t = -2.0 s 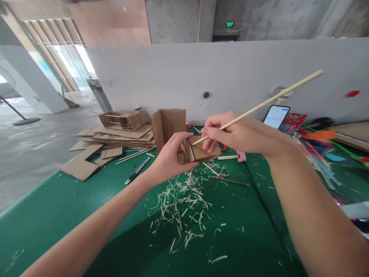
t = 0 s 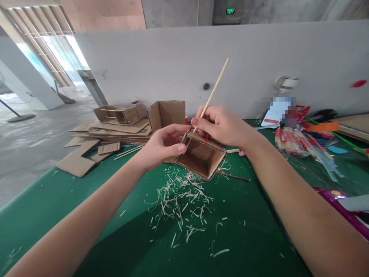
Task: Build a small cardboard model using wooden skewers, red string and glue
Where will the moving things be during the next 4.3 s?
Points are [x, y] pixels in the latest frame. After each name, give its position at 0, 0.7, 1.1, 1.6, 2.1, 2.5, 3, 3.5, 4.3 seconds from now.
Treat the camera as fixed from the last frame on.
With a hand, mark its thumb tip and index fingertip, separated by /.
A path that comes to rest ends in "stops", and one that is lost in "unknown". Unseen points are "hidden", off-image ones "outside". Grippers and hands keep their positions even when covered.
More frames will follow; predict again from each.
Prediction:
small open cardboard box: [201, 155] [204, 154] [195, 148] [187, 138] [185, 151] [183, 151] [184, 153] [180, 160] [178, 160]
wooden skewer: [210, 97] [201, 120] [184, 125] [174, 118] [173, 133] [171, 132] [173, 136] [171, 148] [170, 146]
wooden skewer: hidden hidden [221, 168] [215, 161] [227, 70] [222, 74] [210, 99] [220, 122] [214, 117]
left hand: [187, 148]/[193, 129] [191, 150]/[195, 131] [183, 150]/[186, 110] [178, 142]/[181, 123] [178, 162]/[183, 133] [177, 162]/[183, 134] [178, 164]/[184, 139] [175, 170]/[177, 147] [170, 172]/[182, 148]
right hand: [187, 121]/[196, 129] [190, 118]/[195, 127] [200, 128]/[203, 134] [206, 156]/[207, 156] [211, 105]/[212, 107] [202, 110]/[204, 113] [193, 132]/[196, 129] [222, 124]/[208, 129] [220, 93]/[220, 111]

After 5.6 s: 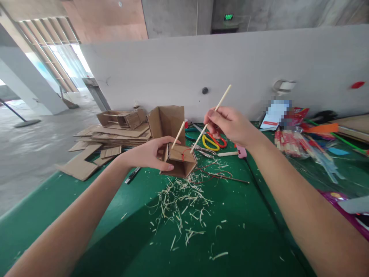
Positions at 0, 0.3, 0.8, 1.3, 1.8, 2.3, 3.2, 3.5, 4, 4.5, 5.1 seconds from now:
small open cardboard box: [180, 162] [182, 160] [181, 150] [181, 150] [181, 148] [174, 135] [180, 141] [180, 152] [181, 157] [176, 153] [179, 138]
wooden skewer: [174, 146] [176, 144] [171, 130] [172, 131] [171, 128] [160, 120] [167, 126] [173, 134] [176, 138] [172, 135] [167, 126]
wooden skewer: [211, 119] [210, 117] [207, 113] [204, 115] [200, 114] [183, 124] [190, 128] [194, 142] [194, 151] [186, 159] [188, 137]
left hand: [175, 168]/[182, 147] [180, 155]/[182, 142] [178, 149]/[177, 134] [176, 153]/[179, 134] [179, 149]/[177, 132] [173, 138]/[168, 123] [178, 147]/[176, 126] [175, 150]/[182, 132] [173, 149]/[184, 133] [173, 142]/[178, 135] [174, 132]/[169, 107]
right hand: [207, 110]/[207, 124] [203, 113]/[203, 127] [197, 114]/[197, 127] [192, 117]/[195, 131] [195, 113]/[191, 123] [189, 123]/[191, 127] [202, 148]/[201, 136] [199, 137]/[202, 141] [205, 152]/[195, 138] [190, 135]/[196, 142] [187, 143]/[182, 124]

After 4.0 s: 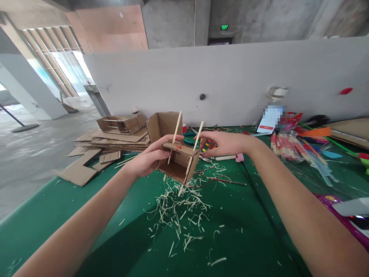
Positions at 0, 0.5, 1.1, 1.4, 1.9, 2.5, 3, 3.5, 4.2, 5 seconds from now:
small open cardboard box: [179, 162] [174, 158] [177, 145] [174, 156] [170, 160] [177, 163] [178, 159] [179, 159] [178, 158] [176, 154]
wooden skewer: [174, 144] [170, 141] [165, 133] [160, 145] [158, 149] [165, 153] [168, 149] [168, 153] [168, 153] [165, 156]
wooden skewer: [192, 156] [184, 165] [185, 143] [182, 149] [178, 151] [183, 151] [186, 149] [185, 151] [186, 154] [184, 156]
left hand: [171, 155]/[181, 139] [171, 148]/[176, 141] [171, 139]/[167, 115] [176, 148]/[159, 105] [161, 133]/[164, 119] [169, 139]/[171, 132] [178, 162]/[170, 121] [175, 159]/[171, 126] [174, 160]/[171, 130] [170, 153]/[168, 138]
right hand: [202, 157]/[193, 143] [187, 142]/[193, 148] [184, 149]/[179, 131] [184, 164]/[175, 140] [179, 168]/[173, 144] [181, 160]/[180, 154] [182, 152]/[181, 147] [184, 157]/[180, 132] [182, 161]/[180, 126] [181, 154]/[176, 131]

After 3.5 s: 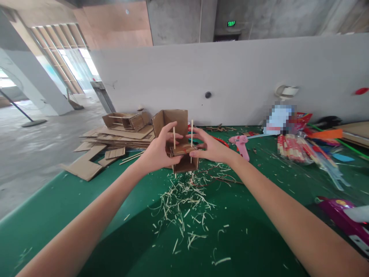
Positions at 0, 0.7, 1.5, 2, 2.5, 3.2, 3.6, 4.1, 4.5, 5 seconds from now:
small open cardboard box: [184, 157] [185, 156] [183, 151] [183, 152] [184, 159] [185, 161] [191, 145] [192, 140] [192, 140] [201, 144]
wooden skewer: [174, 150] [174, 151] [172, 153] [172, 153] [172, 150] [173, 148] [173, 143] [179, 149] [185, 145] [199, 144]
wooden skewer: [191, 148] [192, 152] [191, 154] [190, 154] [191, 150] [192, 147] [194, 132] [193, 149] [195, 146] [207, 140]
left hand: [180, 157]/[178, 124] [180, 158]/[178, 127] [177, 151]/[175, 135] [179, 151]/[175, 136] [177, 145]/[180, 144] [178, 148]/[177, 148] [176, 148]/[179, 145] [181, 147]/[181, 148] [185, 152]/[187, 153] [195, 159]/[196, 159]
right hand: [190, 155]/[186, 129] [189, 159]/[187, 124] [188, 152]/[183, 128] [189, 151]/[184, 129] [190, 157]/[183, 126] [187, 159]/[187, 121] [196, 152]/[182, 131] [203, 143]/[187, 126] [212, 143]/[209, 139] [212, 149]/[211, 121]

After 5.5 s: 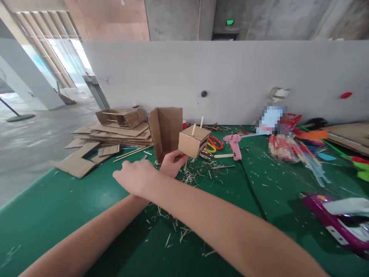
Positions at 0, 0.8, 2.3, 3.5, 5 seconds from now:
wooden skewer: [190, 144] [184, 142] [183, 146] [187, 146] [181, 143]
black and silver utility knife: [141, 180] [156, 194] [197, 163] [195, 165] [193, 168]
right hand: [131, 179]/[124, 181] [170, 191]/[162, 197] [204, 165]/[203, 165] [198, 167]/[199, 166] [197, 168]/[200, 167]

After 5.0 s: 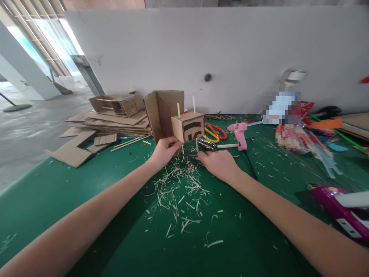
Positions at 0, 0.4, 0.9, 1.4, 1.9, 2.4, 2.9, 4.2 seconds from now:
wooden skewer: [181, 129] [183, 130] [183, 128] [188, 129] [189, 130] [185, 129] stops
black and silver utility knife: [194, 157] [196, 155] [195, 155] [201, 154] [199, 157] [197, 155] [195, 156] [195, 158]
right hand: [198, 157]/[202, 156] [199, 155]/[203, 154] [199, 157]/[203, 156] [206, 154]/[210, 154] [204, 158]/[209, 158] [202, 155]/[207, 155] [200, 155]/[203, 154] [199, 158]/[207, 160]

